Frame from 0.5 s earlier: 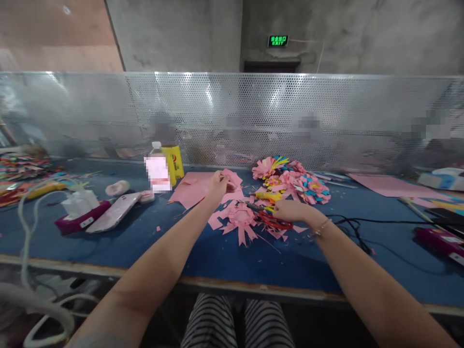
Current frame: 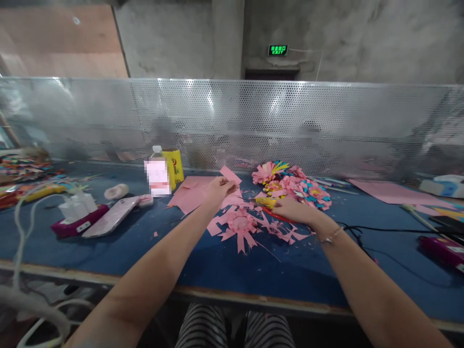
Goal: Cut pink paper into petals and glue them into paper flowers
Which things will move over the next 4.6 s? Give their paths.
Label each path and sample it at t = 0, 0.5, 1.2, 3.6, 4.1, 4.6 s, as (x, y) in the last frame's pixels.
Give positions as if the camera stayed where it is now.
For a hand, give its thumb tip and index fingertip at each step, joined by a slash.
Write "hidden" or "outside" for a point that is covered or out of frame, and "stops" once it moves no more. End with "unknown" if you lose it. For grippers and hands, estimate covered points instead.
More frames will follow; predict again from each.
red-handled scissors: (276, 216) (273, 215) (268, 214) hidden hidden (266, 212)
small pink paper strip: (231, 176) (228, 170) (233, 170) (239, 174) (237, 175) (240, 177)
left hand: (235, 179)/(230, 180) (232, 173)/(230, 178) (236, 174)/(235, 179) (242, 185)/(241, 186) (237, 177)/(233, 185) (239, 180)/(235, 187)

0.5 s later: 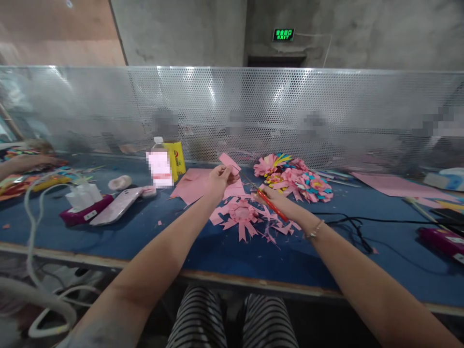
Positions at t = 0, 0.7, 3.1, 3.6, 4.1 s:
small pink paper strip: (230, 162) (236, 163) (241, 166) (239, 168) (243, 169)
left hand: (234, 166)/(232, 171) (238, 166)/(237, 172) (245, 177)/(243, 179) (239, 170)/(235, 178) (241, 173)/(237, 179)

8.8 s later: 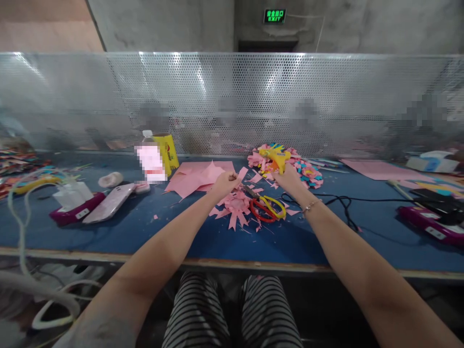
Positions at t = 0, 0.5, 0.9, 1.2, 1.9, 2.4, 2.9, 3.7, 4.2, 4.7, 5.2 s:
yellow hot glue gun: (276, 158) (273, 154) (269, 158) (264, 162) (261, 168) (260, 170) (260, 171) (265, 171) (261, 165) (257, 165) (260, 169)
small pink paper strip: (241, 174) (244, 179) (249, 181) (251, 179) (246, 167) (247, 168) (245, 168) (239, 184) (247, 183) (249, 175) (246, 174)
left hand: (241, 180)/(238, 182) (247, 183)/(243, 186) (249, 182)/(246, 185) (247, 179)/(247, 180) (242, 175)/(244, 177) (250, 180)/(253, 180) (249, 178)/(250, 180) (239, 179)/(232, 183) (245, 179)/(246, 181) (245, 172)/(246, 171) (243, 171)/(243, 176)
right hand: (273, 173)/(270, 168) (262, 177)/(271, 165) (259, 181)/(266, 168) (260, 174)/(265, 172) (264, 176)/(263, 176) (264, 178)/(260, 179) (265, 177)/(258, 178) (270, 173)/(264, 175) (263, 174)/(265, 173) (256, 176)/(260, 171) (263, 172)/(261, 176)

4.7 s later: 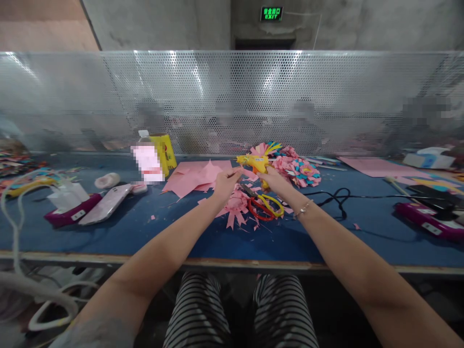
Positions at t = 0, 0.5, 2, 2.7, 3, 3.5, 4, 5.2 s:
yellow hot glue gun: (255, 163) (258, 168) (266, 159) (261, 160) (262, 160) (262, 160) (266, 159) hidden
left hand: (243, 171)/(244, 170) (241, 170)/(241, 174) (238, 173)/(230, 176) (240, 177)/(231, 169) (240, 178)/(232, 170) (239, 178)/(232, 170) (238, 177)/(231, 169) (246, 176)/(241, 177)
right hand: (254, 175)/(258, 170) (261, 171)/(259, 175) (263, 170)/(269, 167) (263, 173)/(268, 164) (263, 173)/(268, 166) (265, 174)/(268, 166) (267, 172)/(272, 165) (259, 183)/(253, 175)

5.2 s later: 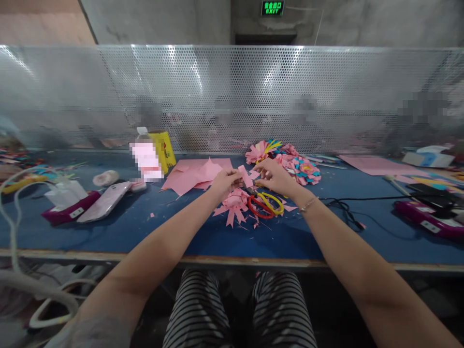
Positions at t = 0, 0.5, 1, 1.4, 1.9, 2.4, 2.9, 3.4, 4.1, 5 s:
yellow hot glue gun: hidden hidden hidden hidden hidden (270, 183) (272, 175) (274, 167) (271, 157) (269, 156)
right hand: (258, 181)/(253, 172) (250, 176)/(255, 177) (249, 176)/(254, 175) (249, 174)/(254, 176) (250, 172)/(254, 173) (272, 190)/(280, 191) unknown

